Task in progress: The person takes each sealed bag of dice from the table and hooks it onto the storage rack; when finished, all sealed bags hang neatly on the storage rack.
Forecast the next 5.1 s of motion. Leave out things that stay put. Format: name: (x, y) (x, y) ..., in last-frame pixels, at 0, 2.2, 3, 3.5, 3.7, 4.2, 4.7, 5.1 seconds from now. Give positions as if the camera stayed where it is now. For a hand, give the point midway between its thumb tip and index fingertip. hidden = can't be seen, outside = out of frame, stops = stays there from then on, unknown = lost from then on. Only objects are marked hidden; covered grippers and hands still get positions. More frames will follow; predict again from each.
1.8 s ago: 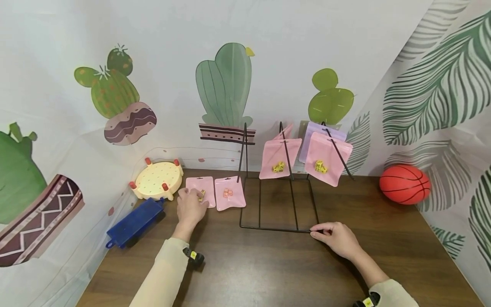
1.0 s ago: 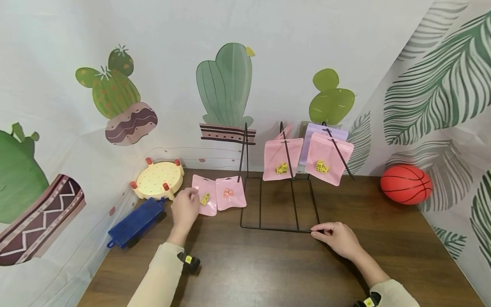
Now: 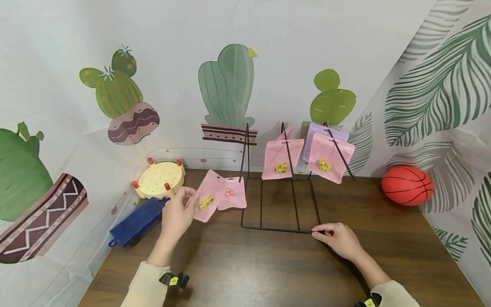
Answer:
pink sealed bag of yellow dice: (208, 196) (238, 196) (244, 168) (245, 154) (245, 152) (246, 148) stops
left hand: (197, 195) (221, 203) (232, 176) (234, 161) (234, 159) (227, 167) (221, 185) (224, 192)

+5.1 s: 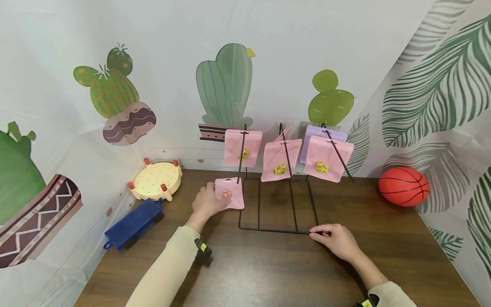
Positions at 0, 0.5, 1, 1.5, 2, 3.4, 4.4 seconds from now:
pink sealed bag of orange dice: (229, 194) (231, 194) (231, 197) (229, 203) (226, 204) (233, 207) (237, 196)
left hand: (222, 192) (220, 193) (218, 199) (216, 205) (212, 206) (215, 207) (220, 201)

